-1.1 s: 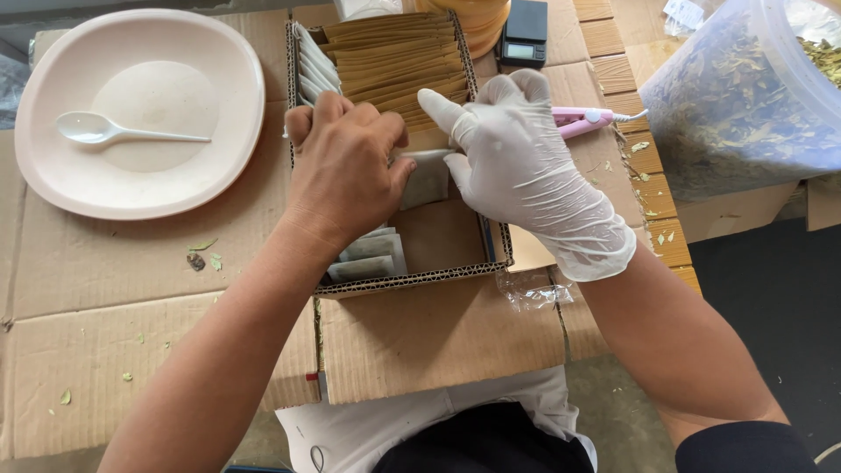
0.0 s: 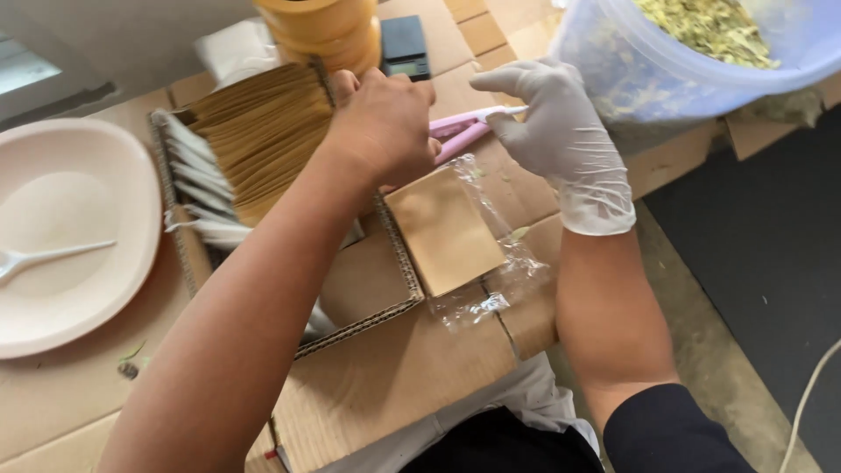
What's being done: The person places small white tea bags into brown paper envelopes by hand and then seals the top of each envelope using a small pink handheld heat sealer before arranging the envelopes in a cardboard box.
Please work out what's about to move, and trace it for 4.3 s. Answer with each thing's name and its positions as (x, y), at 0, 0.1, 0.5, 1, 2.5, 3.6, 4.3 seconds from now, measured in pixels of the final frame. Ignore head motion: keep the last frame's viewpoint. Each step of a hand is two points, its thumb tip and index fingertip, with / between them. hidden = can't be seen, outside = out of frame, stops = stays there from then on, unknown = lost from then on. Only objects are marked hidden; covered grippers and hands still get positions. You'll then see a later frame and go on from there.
pink handheld heat sealer: (444, 139) (444, 139) (452, 131) (460, 85) (263, 178) (274, 179) (270, 185)
small white tea bag: hidden hidden hidden hidden (299, 218) (277, 214) (281, 214)
left hand: (435, 141)/(421, 121) (442, 141)/(426, 121) (447, 137)/(431, 138) (417, 113)/(419, 68) (275, 206)/(264, 209) (247, 195)/(192, 191) (249, 202)/(204, 179)
right hand: (496, 113)/(473, 81) (491, 117)/(472, 87) (473, 137)/(453, 116) (473, 104)/(470, 44) (325, 174)/(285, 153) (312, 188)/(301, 137) (310, 195)/(296, 140)

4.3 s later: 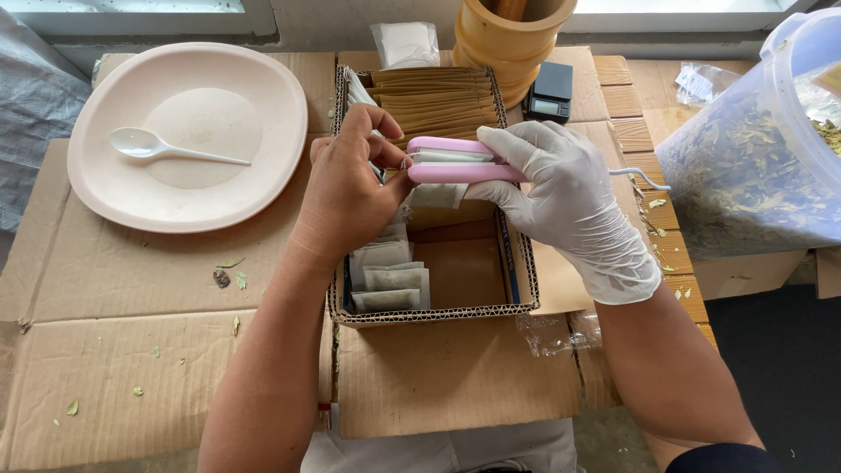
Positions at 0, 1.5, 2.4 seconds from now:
pink handheld heat sealer: (469, 160) (463, 156) (455, 140)
left hand: (413, 173)/(393, 140) (434, 161)/(417, 145) (424, 154)/(418, 136)
right hand: (467, 184)/(481, 134) (469, 172)/(480, 125) (468, 145)/(473, 124)

